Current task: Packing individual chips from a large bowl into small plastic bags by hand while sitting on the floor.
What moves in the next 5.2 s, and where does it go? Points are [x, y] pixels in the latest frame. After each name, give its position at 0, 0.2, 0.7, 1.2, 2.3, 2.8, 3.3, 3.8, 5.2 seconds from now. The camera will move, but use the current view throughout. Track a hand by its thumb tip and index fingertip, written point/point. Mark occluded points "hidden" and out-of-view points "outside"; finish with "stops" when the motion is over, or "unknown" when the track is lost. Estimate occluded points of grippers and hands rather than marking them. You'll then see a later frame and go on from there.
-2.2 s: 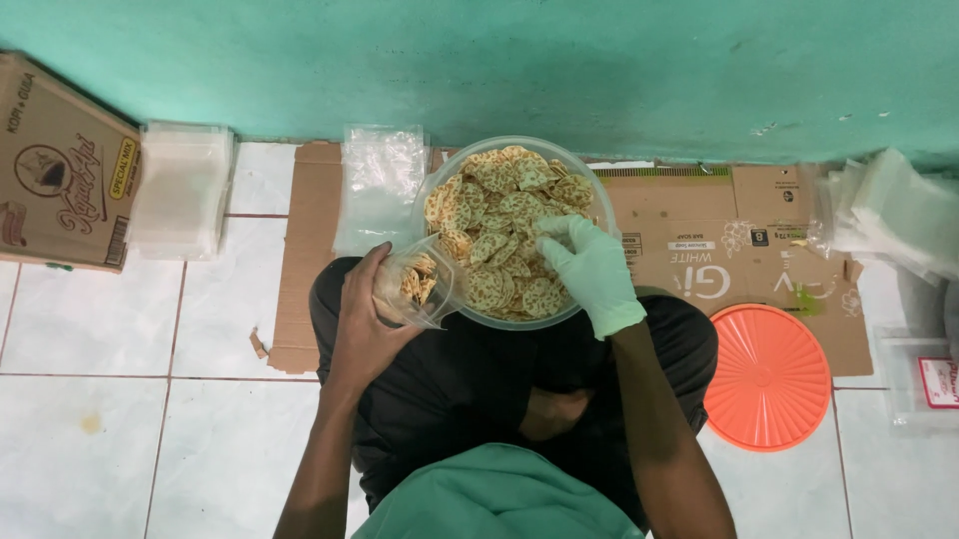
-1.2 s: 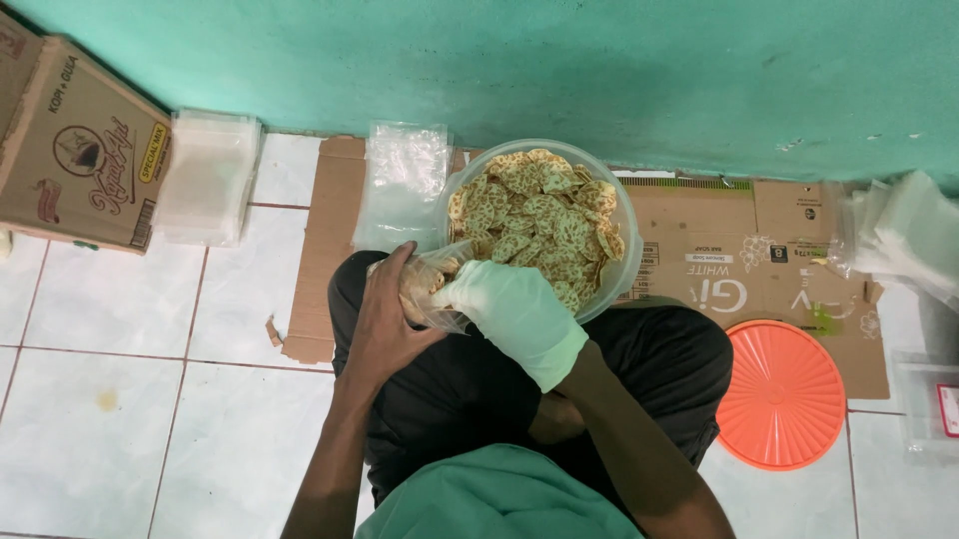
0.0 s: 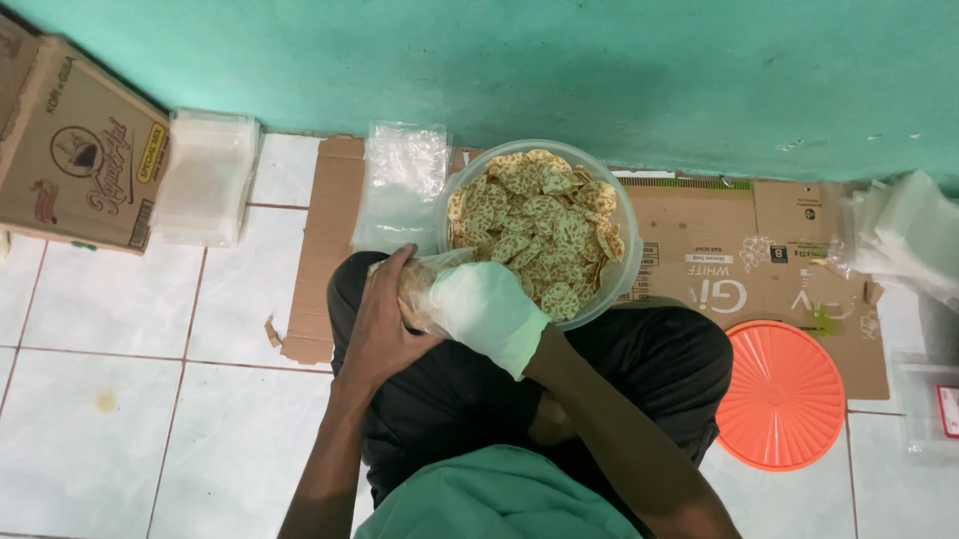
round speckled chip: hidden hidden hidden hidden hidden hidden [538, 259] [484, 277] hidden
right hand: [433, 295]/[442, 300] [431, 299]/[439, 307] [426, 271]/[435, 282] [413, 289]/[423, 288] [558, 253]/[562, 243] [537, 275]/[540, 262] [542, 262]/[545, 250] [499, 289]/[487, 262] [446, 329]/[439, 321]

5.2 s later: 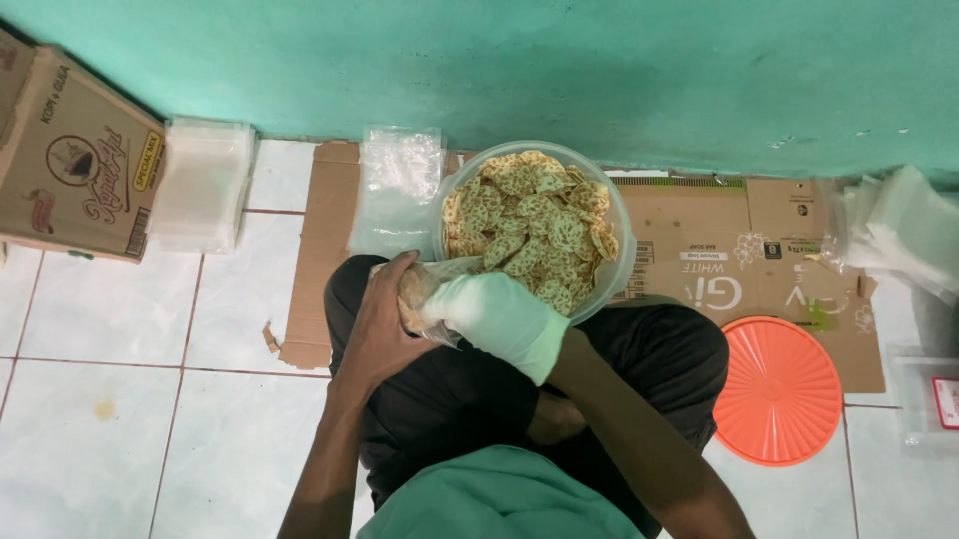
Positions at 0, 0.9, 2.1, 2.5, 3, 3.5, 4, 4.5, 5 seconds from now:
round speckled chip: hidden hidden hidden [544, 255] [475, 299] hidden hidden hidden hidden
right hand: [443, 329]/[436, 321] [520, 278]/[529, 269] [527, 280]/[528, 251] [551, 251]/[557, 234] [492, 297]/[481, 279] [470, 312]/[460, 300] [476, 302]/[472, 291] [446, 310]/[451, 295] [463, 297]/[458, 286]

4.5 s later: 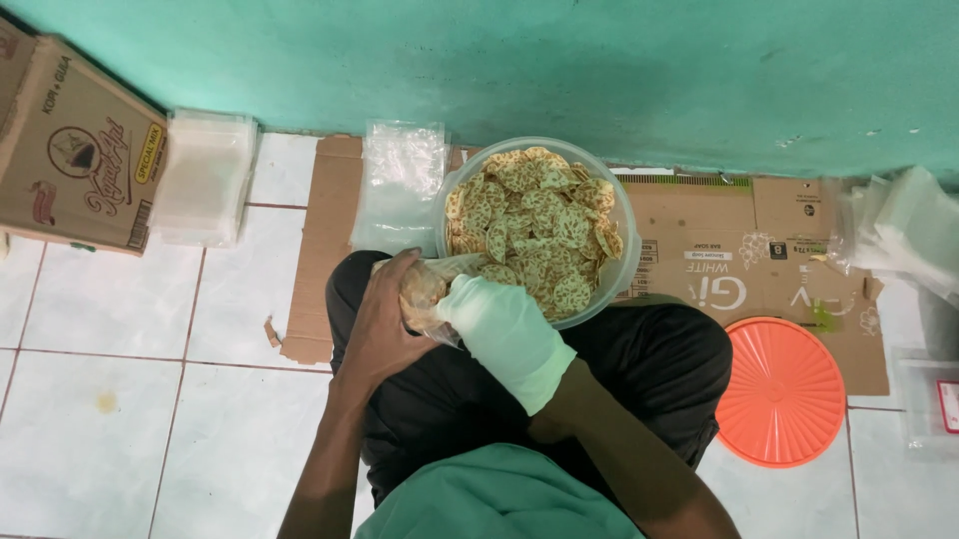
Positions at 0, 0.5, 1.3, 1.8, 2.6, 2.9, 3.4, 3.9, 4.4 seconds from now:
round speckled chip: hidden hidden hidden hidden [547, 247] [466, 298] [438, 303] hidden hidden
right hand: [447, 307]/[451, 291] [463, 293]/[459, 282] [586, 249]/[616, 236] [596, 239]/[604, 232] [565, 254]/[559, 226] [480, 300]/[471, 279] [454, 304]/[446, 292] [445, 316]/[438, 307] [402, 314]/[400, 309]

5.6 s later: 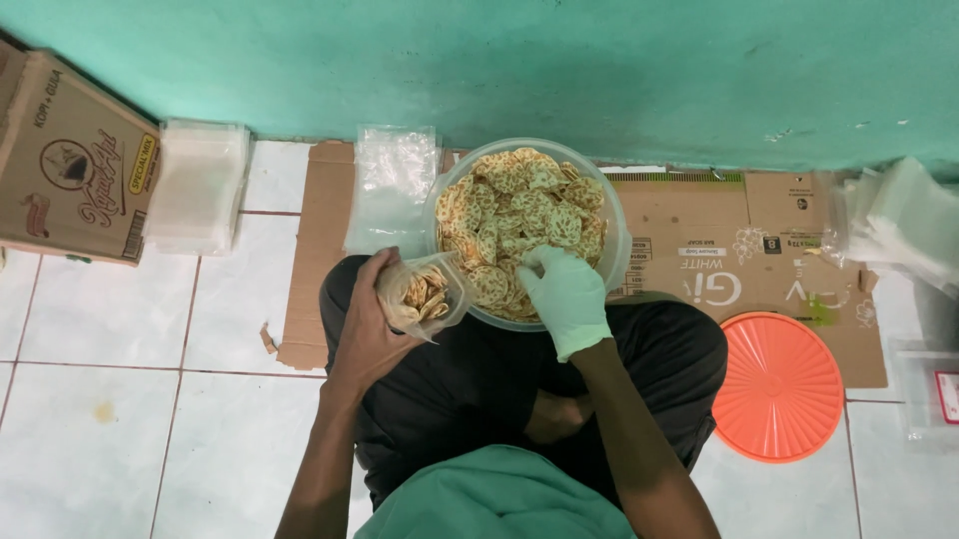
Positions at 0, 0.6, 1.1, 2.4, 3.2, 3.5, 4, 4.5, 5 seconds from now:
clear plastic bag of chips: [420, 295] [417, 273] [431, 272] [431, 272] [430, 276] [431, 275] [423, 262] stops
round speckled chip: hidden hidden hidden hidden hidden [513, 237] [462, 256] [448, 247] hidden
left hand: [446, 326]/[390, 249] [451, 316]/[383, 236] [454, 292]/[424, 229] [454, 321]/[431, 232] [456, 310]/[429, 253] [457, 313]/[429, 237] [451, 292]/[424, 225] [454, 298]/[429, 218] [455, 303]/[429, 223]
right hand: [519, 270]/[527, 264] [535, 262]/[529, 236] [533, 251]/[537, 236] [537, 251]/[538, 236] [506, 261]/[503, 246] [527, 240]/[528, 218] [479, 256]/[483, 235] [469, 249]/[468, 231] [443, 237]/[446, 226]

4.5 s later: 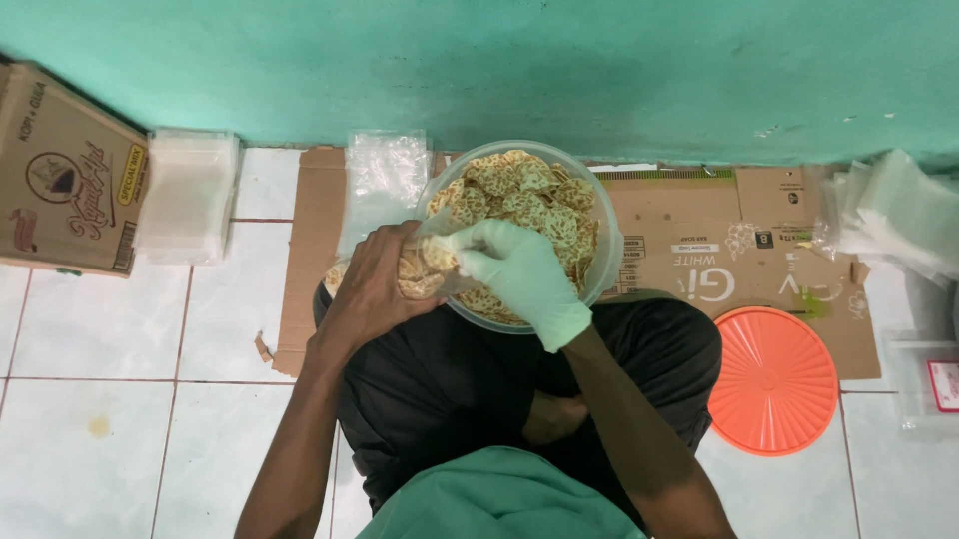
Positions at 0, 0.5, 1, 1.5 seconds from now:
right hand: [460, 254]/[458, 237] [433, 243]/[436, 232] [411, 251]/[418, 238] [421, 260]/[422, 240]

